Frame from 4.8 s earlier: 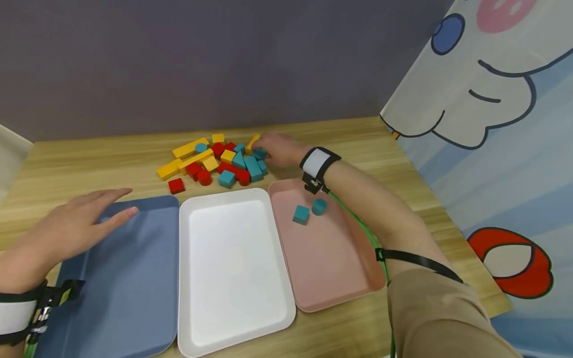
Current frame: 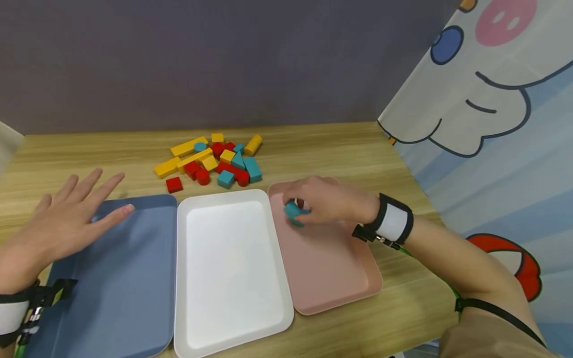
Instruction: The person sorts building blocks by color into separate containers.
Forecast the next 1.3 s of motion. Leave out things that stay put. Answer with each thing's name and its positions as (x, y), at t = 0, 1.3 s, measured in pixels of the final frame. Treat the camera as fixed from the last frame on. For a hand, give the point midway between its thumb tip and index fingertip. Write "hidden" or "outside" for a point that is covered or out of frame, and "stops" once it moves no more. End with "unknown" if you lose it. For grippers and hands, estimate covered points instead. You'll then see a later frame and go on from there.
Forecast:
small teal block: (293, 210) (297, 241)
right hand: (290, 214) (284, 178)

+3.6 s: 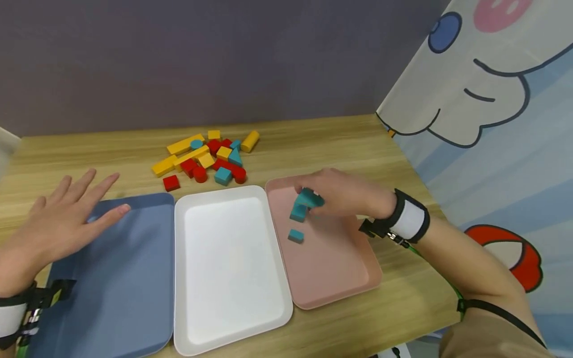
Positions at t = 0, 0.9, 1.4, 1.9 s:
long teal rectangular block: (310, 199) (318, 232) (323, 232) (323, 232)
right hand: (306, 207) (318, 235) (291, 189) (242, 156)

